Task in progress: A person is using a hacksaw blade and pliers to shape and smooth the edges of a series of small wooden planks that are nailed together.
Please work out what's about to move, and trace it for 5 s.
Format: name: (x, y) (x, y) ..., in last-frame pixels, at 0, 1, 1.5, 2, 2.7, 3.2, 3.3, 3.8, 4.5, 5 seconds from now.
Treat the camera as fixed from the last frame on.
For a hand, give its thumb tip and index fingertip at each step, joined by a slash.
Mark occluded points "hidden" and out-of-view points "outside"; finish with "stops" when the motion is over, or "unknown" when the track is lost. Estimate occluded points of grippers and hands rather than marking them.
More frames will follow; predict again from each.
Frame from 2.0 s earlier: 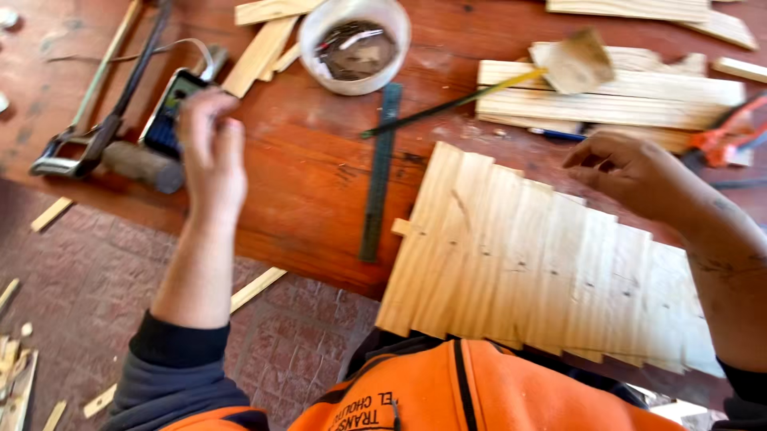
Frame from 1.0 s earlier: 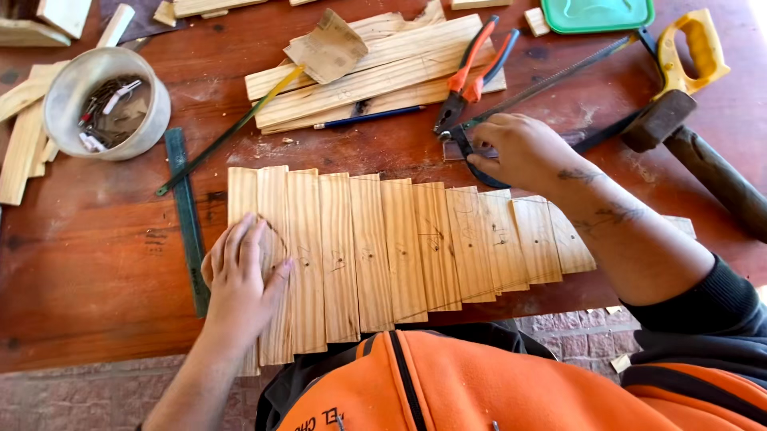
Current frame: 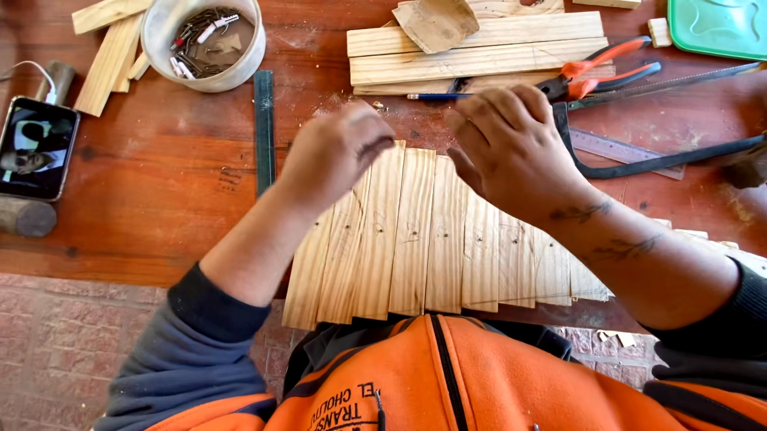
green and yellow hacksaw blade: (360, 103) (439, 184) (441, 179) (431, 167) (435, 173) (418, 163) (405, 157) (432, 170) (430, 172) (403, 158)
panel of nailed wooden planks: (479, 239) (477, 237) (483, 251) (484, 256) (486, 263) stops
left hand: (391, 142)/(388, 141) (365, 190)/(306, 154) (364, 188)/(315, 151) (367, 180)/(310, 151) (376, 179)/(317, 146) (379, 181)/(317, 146) (382, 184)/(327, 143) (405, 223)/(375, 169) stops
right hand: (448, 144)/(451, 120) (508, 222)/(470, 192) (514, 217)/(475, 189) (509, 201)/(469, 176) (518, 202)/(469, 185) (496, 193)/(454, 170) (485, 188)/(437, 162) (517, 204)/(469, 179) (524, 200)/(462, 178) (486, 191)/(436, 165)

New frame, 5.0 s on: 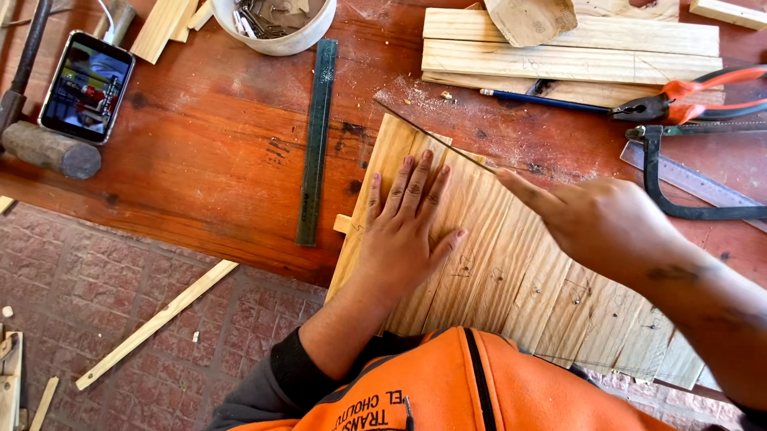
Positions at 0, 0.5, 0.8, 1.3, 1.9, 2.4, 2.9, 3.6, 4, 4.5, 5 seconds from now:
green and yellow hacksaw blade: (470, 158) (496, 175) (494, 173) (466, 161) (498, 174) (465, 160) (489, 169) (479, 162) (480, 160) (488, 164) (509, 143)
right hand: (555, 209)/(504, 171) (613, 227)/(537, 193) (608, 225)/(535, 190) (552, 210)/(490, 173) (600, 227)/(538, 192) (546, 205)/(489, 168) (586, 220)/(523, 183) (573, 211)/(504, 171) (584, 207)/(510, 172) (593, 210)/(519, 173) (573, 152)/(520, 137)

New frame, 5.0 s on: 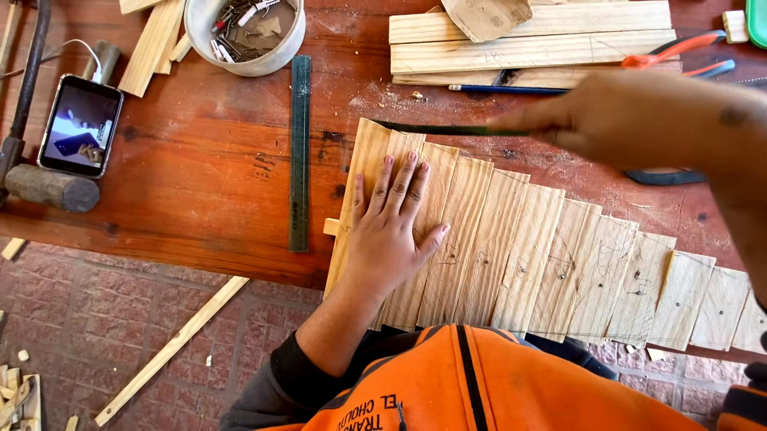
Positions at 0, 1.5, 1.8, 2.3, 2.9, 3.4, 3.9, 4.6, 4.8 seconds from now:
green and yellow hacksaw blade: (479, 131) (474, 163) (479, 165) (464, 158) (493, 167) (518, 179) (529, 181) (546, 155) (536, 156)
right hand: (538, 132)/(489, 124) (560, 194)/(507, 169) (571, 197)/(514, 173) (558, 193)/(499, 167) (588, 203)/(529, 178) (635, 222)/(565, 191) (637, 224)/(575, 190) (615, 189)/(587, 162) (593, 169)/(578, 141)

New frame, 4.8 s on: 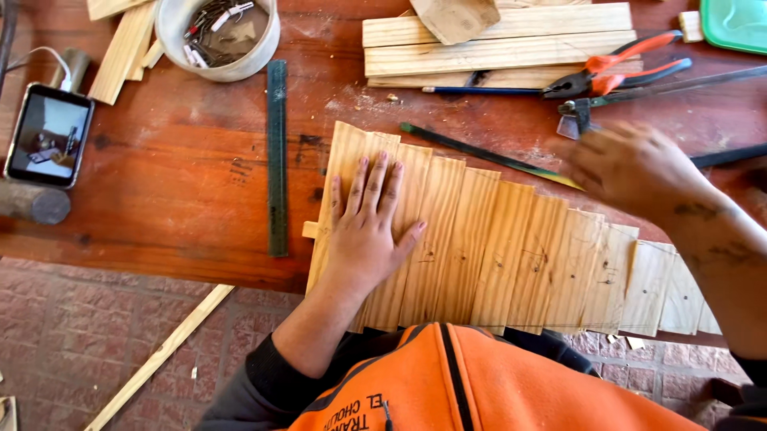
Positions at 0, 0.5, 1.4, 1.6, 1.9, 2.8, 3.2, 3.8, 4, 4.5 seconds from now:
orange-handled pliers: (605, 74) (606, 75) (619, 76) (622, 76) (571, 57) (399, 43) (411, 53) (397, 59) stops
panel of nailed wooden planks: (499, 259) (497, 254) (507, 254) (505, 254) (488, 252) (463, 244) stops
left hand: (422, 222)/(398, 164) (389, 201)/(354, 149) (377, 139)/(375, 123) (376, 137)/(360, 105) (361, 107)/(356, 81) (430, 112)/(400, 56) (376, 141)/(361, 131) (376, 145)/(372, 141) (377, 144)/(368, 139) (377, 141)/(365, 140)
right hand: (563, 168)/(547, 142) (628, 82)/(631, 77) (645, 109)/(644, 78) (657, 102)/(634, 90) (615, 76)/(605, 53) (389, 49)/outside (414, 30)/outside (399, 29)/(401, 14) (398, 22)/(413, 1) (391, 30)/(405, 21)

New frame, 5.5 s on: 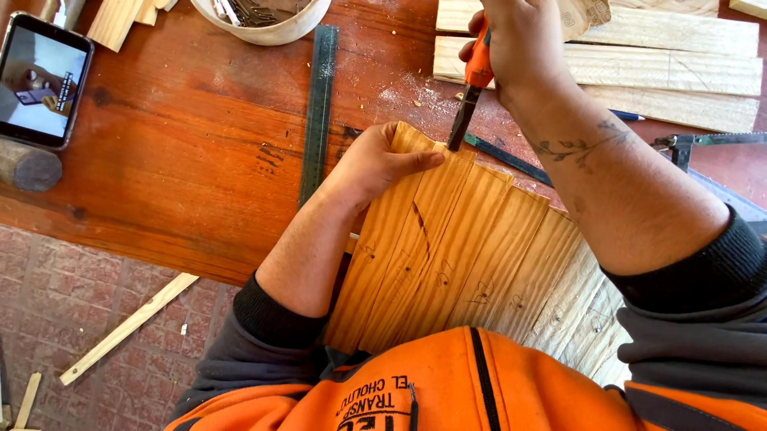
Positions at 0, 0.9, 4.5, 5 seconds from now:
orange-handled pliers: (481, 62) (499, 56) hidden (490, 79)
left hand: (443, 156)/(422, 154) (444, 159)/(421, 154) (442, 156)/(423, 158) (439, 158)/(400, 155)

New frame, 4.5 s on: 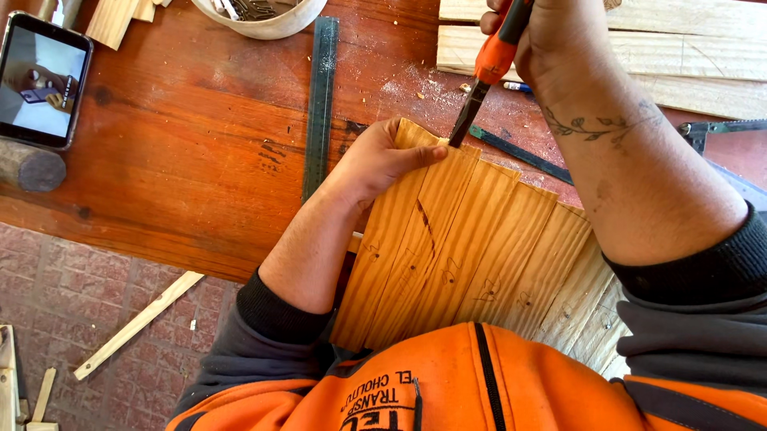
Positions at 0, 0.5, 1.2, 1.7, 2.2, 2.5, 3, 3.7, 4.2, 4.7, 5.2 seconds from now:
green and yellow hacksaw blade: (539, 163) (539, 163) (539, 163) (539, 163) (578, 173) (579, 173) (580, 139) (463, 167) (470, 173) (443, 158) (447, 157)
orange-handled pliers: hidden (494, 70) (554, 46) (532, 90) (569, 93) stops
panel of nailed wooden planks: (521, 283) (522, 283) (521, 284) (528, 294) (546, 306) (543, 301) (536, 300) (521, 300) (521, 307) (519, 311) (524, 305)
left hand: (445, 151)/(425, 153) (442, 153)/(402, 151) (450, 162)/(439, 141) (440, 151)/(431, 120) (434, 161)/(431, 152) (432, 155)/(422, 151) (433, 158)/(421, 152) (434, 156)/(431, 146) (442, 160)/(431, 160) (445, 166)/(411, 167) (440, 158)/(409, 169)

